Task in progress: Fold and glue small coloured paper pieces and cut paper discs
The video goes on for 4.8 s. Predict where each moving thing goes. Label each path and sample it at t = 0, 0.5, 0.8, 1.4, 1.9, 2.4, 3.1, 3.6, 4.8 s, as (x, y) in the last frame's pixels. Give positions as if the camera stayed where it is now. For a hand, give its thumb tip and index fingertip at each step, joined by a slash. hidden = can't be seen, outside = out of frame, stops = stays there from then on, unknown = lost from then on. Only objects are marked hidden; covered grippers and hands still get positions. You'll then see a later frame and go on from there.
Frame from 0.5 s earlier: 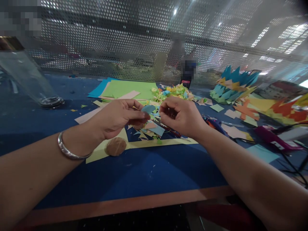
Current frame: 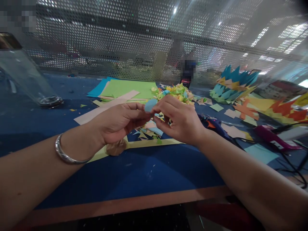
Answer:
small blue paper disc: (150, 106) (149, 106) (149, 109) (151, 111) (151, 112) (151, 113) (150, 116) (149, 119) (150, 116)
left hand: (154, 113)/(149, 113) (151, 109)/(150, 115) (156, 112)/(154, 116) (157, 117)/(156, 117) (158, 119)/(157, 118) (156, 120)/(157, 120) (156, 122)/(155, 124) (154, 125)/(152, 126) (155, 121)/(153, 123)
right hand: (159, 117)/(152, 115) (156, 122)/(152, 121) (154, 120)/(155, 120) (153, 115)/(159, 115) (152, 115)/(159, 115) (151, 118)/(159, 114) (151, 122)/(159, 118) (151, 124)/(157, 120) (154, 115)/(157, 119)

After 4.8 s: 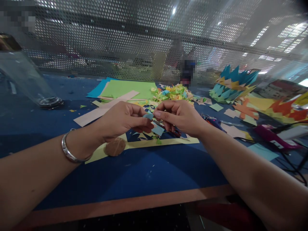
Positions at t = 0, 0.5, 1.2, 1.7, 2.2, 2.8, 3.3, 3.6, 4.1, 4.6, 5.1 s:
small pink paper piece: hidden hidden (153, 126) (150, 114) (149, 110) (150, 111) (149, 110) (150, 111) (153, 108) (153, 109) (151, 112)
left hand: (154, 121)/(152, 124) (155, 122)/(154, 126) (150, 126)/(148, 127) (154, 113)/(144, 115) (149, 110)/(147, 105) (152, 107)/(148, 102) (150, 105)/(143, 102) (153, 108)/(148, 105) (156, 110)/(152, 102) (154, 113)/(151, 103) (156, 115)/(153, 104)
right hand: (153, 116)/(156, 119) (153, 118)/(158, 119) (160, 128)/(163, 131) (155, 119)/(154, 119) (155, 118)/(151, 115) (154, 116)/(153, 116) (154, 117)/(151, 116) (154, 115)/(155, 116) (151, 115)/(158, 113) (151, 116)/(157, 111) (151, 116)/(157, 114)

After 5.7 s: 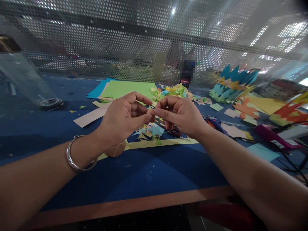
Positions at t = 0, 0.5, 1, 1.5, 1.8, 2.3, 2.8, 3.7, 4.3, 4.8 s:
small blue paper disc: hidden hidden hidden (152, 133) (151, 113) (151, 115) (150, 116) (151, 116) (154, 110) (153, 109)
left hand: (159, 117)/(152, 105) (159, 115)/(150, 110) (159, 114)/(150, 112) (155, 132)/(154, 131) (148, 117)/(149, 117) (155, 116)/(150, 111) (153, 112)/(145, 109) (153, 110)/(142, 108) (155, 115)/(146, 104) (155, 114)/(145, 100)
right hand: (151, 113)/(157, 114) (151, 113)/(158, 113) (152, 111)/(158, 113) (154, 111)/(162, 111) (156, 113)/(161, 113) (158, 115)/(159, 117) (153, 116)/(157, 116) (154, 112)/(159, 111) (153, 116)/(162, 113) (153, 116)/(158, 116)

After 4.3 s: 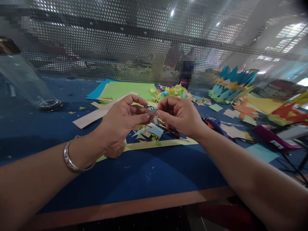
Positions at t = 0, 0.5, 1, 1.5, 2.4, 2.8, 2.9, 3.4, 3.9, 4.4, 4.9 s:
small blue paper disc: (153, 112) (152, 111) (150, 112) (151, 112) (147, 119) (149, 117) (150, 117) (150, 119) (152, 122) (155, 126) (156, 127)
small pink paper piece: (154, 117) (153, 117) (151, 117) (152, 114) (145, 117) (148, 116) (148, 116) (148, 118) (151, 121) (153, 125) (154, 127)
dark blue hot glue gun: (212, 124) (212, 124) (212, 124) (212, 124) (212, 124) (212, 124) (212, 124) (233, 107) (217, 120) (196, 137) (196, 142)
left hand: (154, 116)/(145, 105) (154, 116)/(144, 101) (154, 115)/(142, 105) (151, 115)/(145, 109) (147, 115)/(144, 115) (150, 113)/(145, 115) (151, 114)/(146, 115) (150, 116)/(145, 117) (154, 119)/(149, 120) (155, 122)/(151, 125) (154, 124)/(152, 126)
right hand: (152, 117)/(161, 115) (152, 117)/(158, 117) (154, 116)/(158, 118) (154, 111)/(158, 119) (161, 111)/(163, 116) (216, 125)/(219, 125) (217, 129)/(221, 130) (239, 117)/(233, 120) (206, 127)/(204, 136) (187, 148)/(185, 147) (187, 154)/(185, 139)

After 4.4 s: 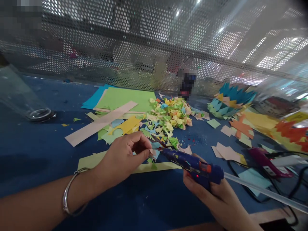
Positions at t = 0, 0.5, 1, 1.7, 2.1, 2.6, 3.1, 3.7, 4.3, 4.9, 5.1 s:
small blue paper disc: (154, 154) (155, 156) (154, 155) (155, 155) (152, 142) (153, 144) (153, 147) (154, 149) stops
dark blue hot glue gun: (195, 167) (195, 169) (195, 171) (197, 170) (214, 144) (209, 147) stops
left hand: (154, 151)/(150, 152) (153, 152)/(151, 154) (153, 152)/(151, 154) (152, 149)/(150, 152) (154, 143)/(148, 136) (156, 146)/(149, 141) (154, 151)/(151, 144) (154, 151)/(153, 143) (155, 152)/(155, 146) (158, 153)/(155, 147) (156, 150)/(153, 140)
right hand: (185, 181)/(183, 177) (185, 184)/(184, 163) (185, 184)/(185, 165) (185, 182)/(187, 171) (207, 152)/(206, 159) (198, 142)/(204, 146) (159, 149)/(162, 154) (160, 152)/(158, 155) (163, 153)/(164, 156) (161, 153)/(164, 155) (160, 153)/(162, 155)

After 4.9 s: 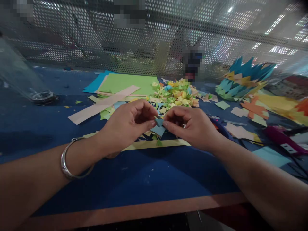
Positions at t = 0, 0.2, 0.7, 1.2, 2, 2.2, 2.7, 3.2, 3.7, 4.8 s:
small blue paper disc: (159, 122) (158, 120) (158, 116) (158, 118) (158, 119) (158, 119) (161, 119) (161, 120) (163, 120) (159, 121)
left hand: (160, 124)/(157, 118) (158, 120)/(155, 111) (158, 116)/(155, 110) (161, 121)/(157, 113) (159, 125)/(157, 110) (159, 123)/(158, 109) (162, 122)/(157, 108) (162, 124)/(158, 107) (163, 123)/(158, 112) (159, 124)/(158, 120)
right hand: (163, 125)/(167, 127) (162, 124)/(165, 127) (161, 126)/(163, 128) (159, 128)/(163, 129) (162, 125)/(163, 127) (163, 124)/(165, 127) (168, 123)/(169, 126) stops

